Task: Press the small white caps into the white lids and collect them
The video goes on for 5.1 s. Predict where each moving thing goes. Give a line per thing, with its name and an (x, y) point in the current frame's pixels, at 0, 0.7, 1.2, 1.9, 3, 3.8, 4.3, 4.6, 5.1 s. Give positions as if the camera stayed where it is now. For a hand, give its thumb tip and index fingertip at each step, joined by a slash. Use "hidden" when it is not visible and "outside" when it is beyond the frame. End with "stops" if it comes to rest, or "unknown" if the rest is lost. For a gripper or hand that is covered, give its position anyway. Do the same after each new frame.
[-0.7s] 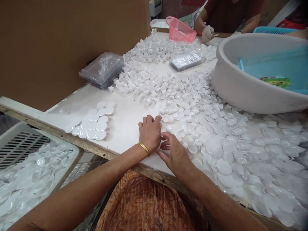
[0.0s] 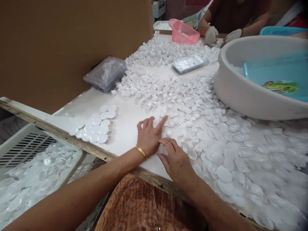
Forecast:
round white lid: hidden (127, 127) (112, 126) stops
round white lid: hidden hidden hidden (175, 145) (162, 139) hidden hidden hidden (112, 134)
small white cap: hidden (177, 140) (169, 133) (161, 140) hidden hidden hidden hidden hidden
left hand: (159, 129)/(164, 116) (130, 117)/(132, 113) (152, 133)/(153, 126) (160, 144)/(160, 137) (160, 139)/(160, 137) (165, 129)/(168, 114) (143, 121)/(140, 109) (125, 115)/(124, 111) (164, 126)/(165, 123)
right hand: (163, 151)/(159, 141) (184, 142)/(178, 136) (190, 158)/(187, 154) (175, 149)/(171, 141) (164, 138)/(162, 134) (159, 146)/(160, 131) (162, 151)/(159, 145) (204, 170)/(199, 165) (204, 171)/(195, 163)

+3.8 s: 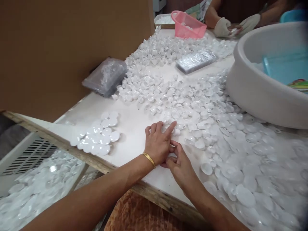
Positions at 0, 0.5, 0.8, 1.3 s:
left hand: (173, 139)/(176, 123) (149, 132)/(146, 118) (130, 127)/(129, 120) (172, 136)/(173, 132)
right hand: (167, 161)/(168, 142) (172, 169)/(167, 160) (225, 196)/(217, 189) (221, 191)/(210, 181)

